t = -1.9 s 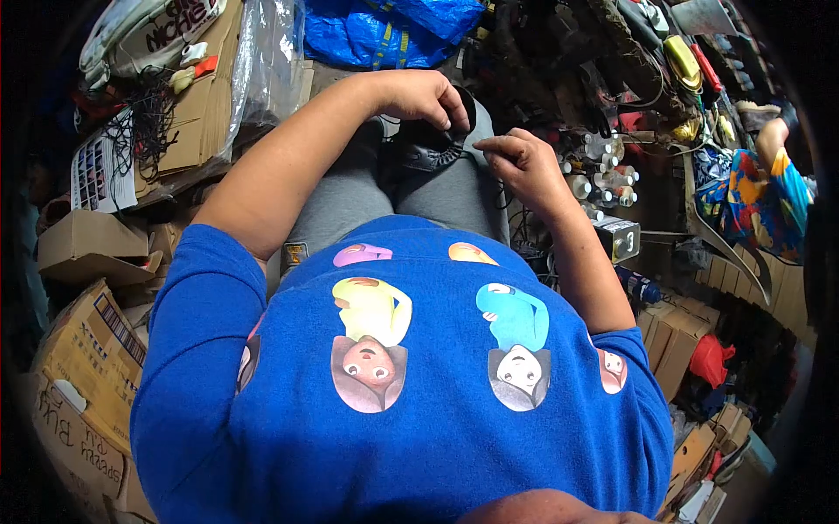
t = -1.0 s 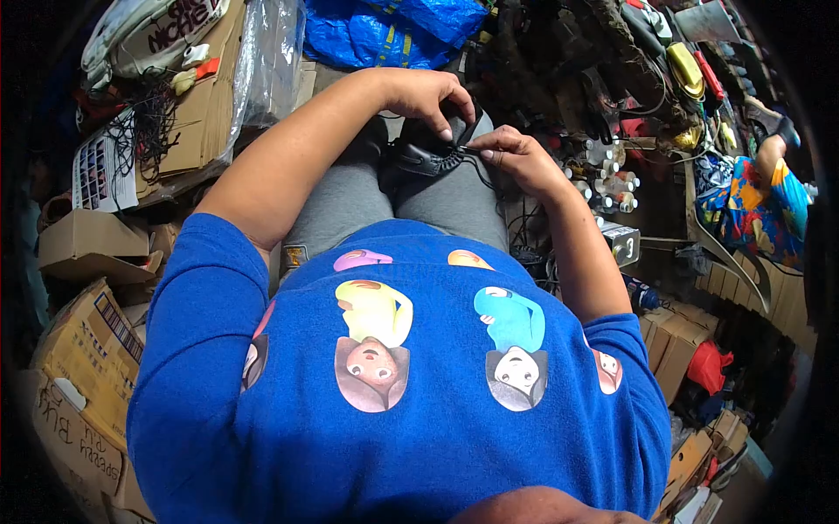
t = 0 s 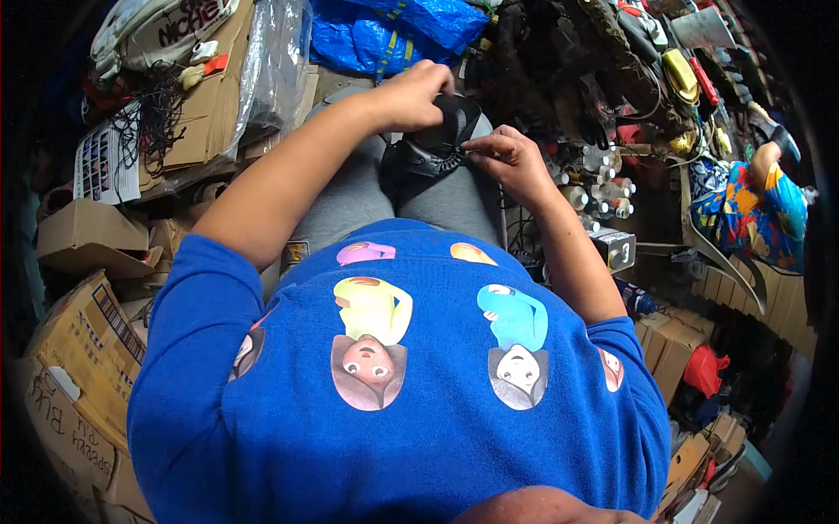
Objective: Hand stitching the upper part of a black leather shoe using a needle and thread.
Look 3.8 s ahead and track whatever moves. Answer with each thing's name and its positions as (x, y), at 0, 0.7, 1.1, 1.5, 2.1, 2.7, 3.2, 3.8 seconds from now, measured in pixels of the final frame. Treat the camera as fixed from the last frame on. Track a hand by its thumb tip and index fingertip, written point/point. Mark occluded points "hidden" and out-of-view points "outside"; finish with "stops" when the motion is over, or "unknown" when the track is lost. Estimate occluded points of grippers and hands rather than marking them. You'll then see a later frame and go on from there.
left hand: (427, 113)/(449, 99) (419, 144)/(423, 139) (419, 141)/(434, 136) (420, 143)/(436, 137) (419, 143)/(438, 137) (436, 147)/(447, 144) (424, 140)/(435, 133) (441, 151)/(442, 142)
right hand: (475, 160)/(468, 147) (473, 179)/(463, 156) (485, 164)/(467, 148) (485, 161)/(467, 149) (484, 162)/(467, 148) (479, 167)/(464, 149) (477, 169)/(467, 150) (465, 158)/(463, 145)

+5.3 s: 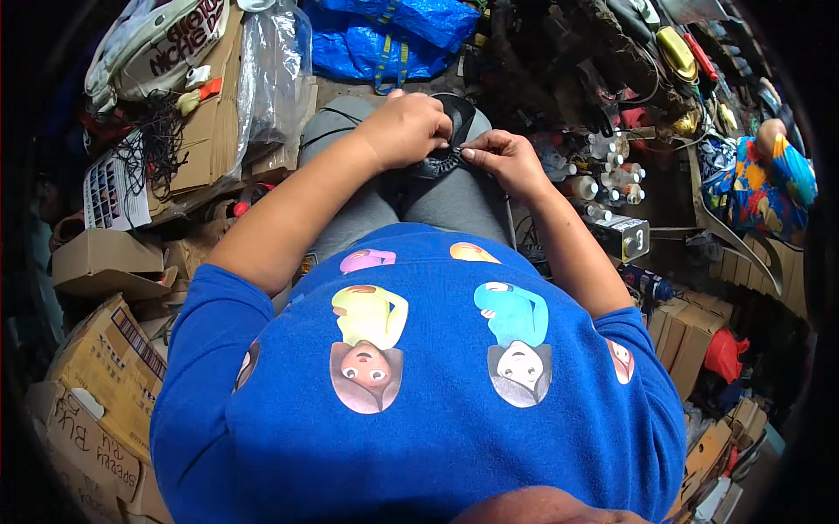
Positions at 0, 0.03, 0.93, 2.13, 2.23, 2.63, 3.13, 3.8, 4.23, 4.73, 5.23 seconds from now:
black leather shoe upper: (442, 136) (443, 136) (443, 135) (431, 140) (431, 140) (431, 140) (431, 140) (436, 144) (433, 146) stops
needle with black thread: (458, 148) (458, 148) (481, 147) (456, 153) (461, 150) (455, 157) (467, 156) (480, 146) (462, 151) (459, 151) (455, 142)
left hand: (439, 142)/(439, 138) (438, 143)/(439, 139) (430, 144)/(437, 140) (402, 155)/(395, 161) (293, 145)/(293, 136) (131, 169)/(129, 145) (357, 140)/(348, 139) (441, 137)/(452, 100) (451, 145)/(450, 131) (442, 151)/(456, 145) (441, 139)/(455, 129)
right hand: (466, 156)/(467, 152) (466, 156)/(467, 153) (512, 133)/(516, 126) (483, 160)/(477, 152) (543, 165)/(536, 151) (643, 213)/(645, 194) (501, 159)/(508, 170) (497, 147)/(493, 135) (474, 158)/(469, 147) (477, 162)/(468, 152) (471, 153)/(466, 150)

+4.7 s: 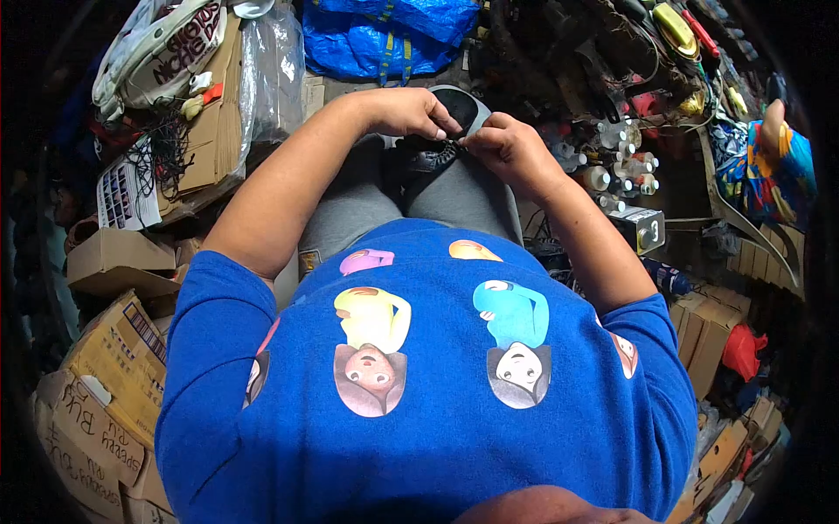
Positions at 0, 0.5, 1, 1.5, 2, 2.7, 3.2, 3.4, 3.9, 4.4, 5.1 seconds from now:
needle with black thread: (458, 141) (453, 132) (458, 142) (473, 135) (467, 145) (481, 153) (478, 145) (469, 146) (486, 152) (467, 139) (462, 140)
left hand: (440, 142)/(455, 136) (438, 130)/(453, 120) (442, 105)/(442, 89) (416, 127)/(421, 115) (330, 54)/(329, 81) (356, 122)/(356, 91) (438, 170)/(445, 147) (451, 123)/(456, 97) (468, 130)/(463, 103) (455, 128)/(457, 116) (448, 130)/(465, 123)
right hand: (476, 151)/(465, 142) (469, 143)/(464, 140) (467, 144)/(467, 139) (507, 110)/(512, 118) (538, 112)/(537, 144) (513, 132)/(507, 89) (463, 122)/(477, 116) (467, 119)/(479, 115) (507, 157)/(523, 166) (488, 150)/(476, 139) (484, 152)/(472, 140)

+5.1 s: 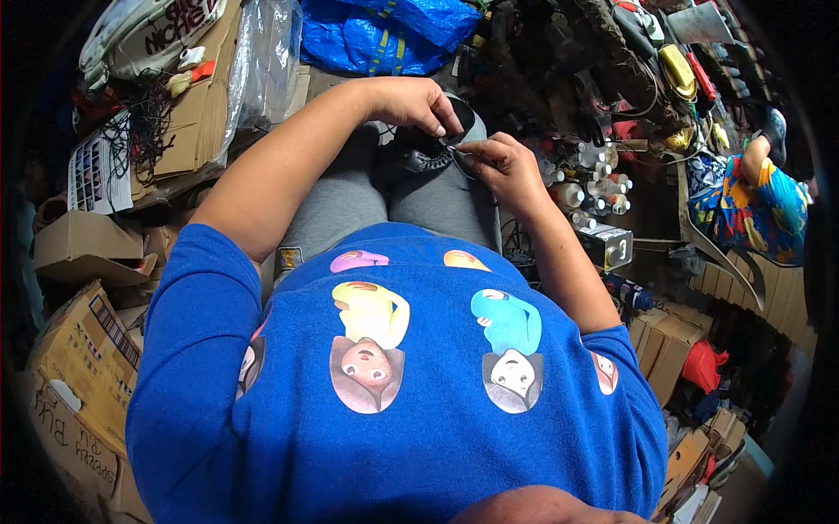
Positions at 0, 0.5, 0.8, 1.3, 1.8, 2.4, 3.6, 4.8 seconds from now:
left hand: (442, 139)/(458, 134) (444, 141)/(460, 133) (443, 142)/(460, 132) (394, 128)/(419, 121) (414, 147)/(425, 138) (412, 141)/(425, 135) (426, 146)/(429, 137) (399, 133)/(391, 131)
right hand: (474, 164)/(464, 151) (474, 155)/(462, 148) (468, 153)/(459, 147) (468, 171)/(459, 152) (469, 173)/(459, 150) (475, 156)/(458, 146) (458, 154)/(454, 144) (465, 163)/(452, 148)

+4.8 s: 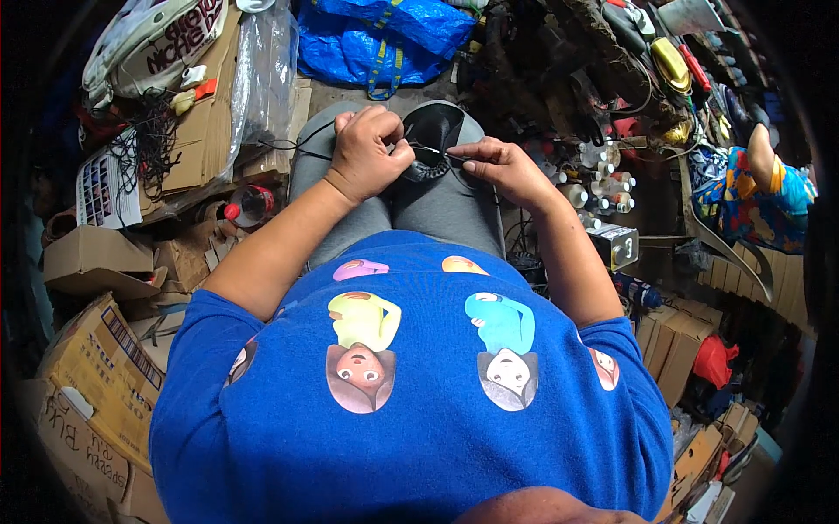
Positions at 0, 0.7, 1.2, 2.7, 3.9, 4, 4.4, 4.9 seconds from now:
needle with black thread: (442, 153) (450, 155) (451, 155) (477, 152) (427, 147) (418, 148) (356, 153) (453, 161)
left hand: (399, 143)/(391, 142) (426, 108)/(420, 101) (423, 157)/(428, 149) (426, 152)/(424, 146) (385, 139)/(389, 131) (387, 145)/(391, 136) (311, 148)/(316, 143) (381, 166)/(376, 164)
right hand: (465, 169)/(452, 156) (466, 170)/(452, 155) (462, 169)/(455, 151) (525, 152)/(527, 155) (591, 81)/(571, 78) (473, 94)/(467, 87) (446, 139)/(453, 125) (502, 175)/(492, 164)

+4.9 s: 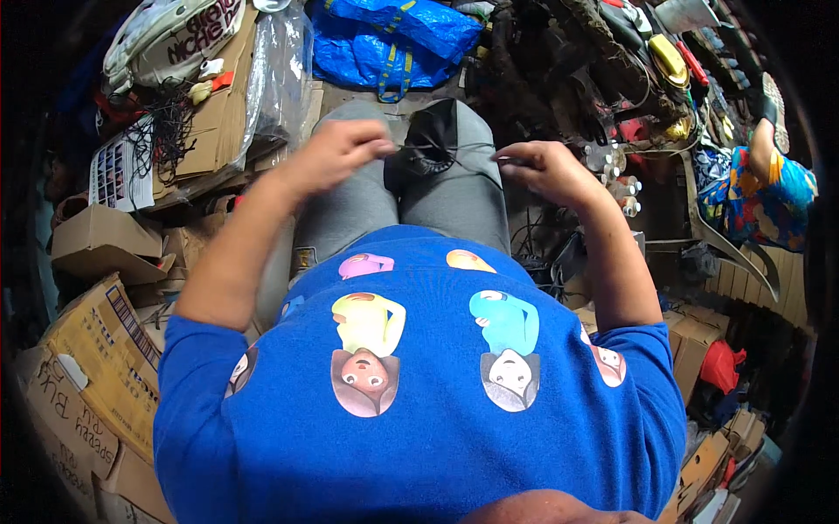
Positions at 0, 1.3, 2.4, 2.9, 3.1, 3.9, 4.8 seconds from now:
needle with black thread: (459, 153) (459, 149) (461, 151) (457, 148) (457, 139) (489, 144) (467, 152)
left hand: (390, 154)/(385, 154) (187, 136)/(193, 135) (448, 149)/(460, 143) (442, 151)/(460, 148) (443, 142)/(460, 138) (381, 81)/(387, 80) (438, 179)/(440, 153)
right hand: (506, 168)/(497, 159) (592, 175)/(585, 174) (475, 168)/(466, 152) (484, 159)/(470, 156) (476, 151)/(462, 148) (542, 114)/(525, 119) (468, 137)/(463, 108)

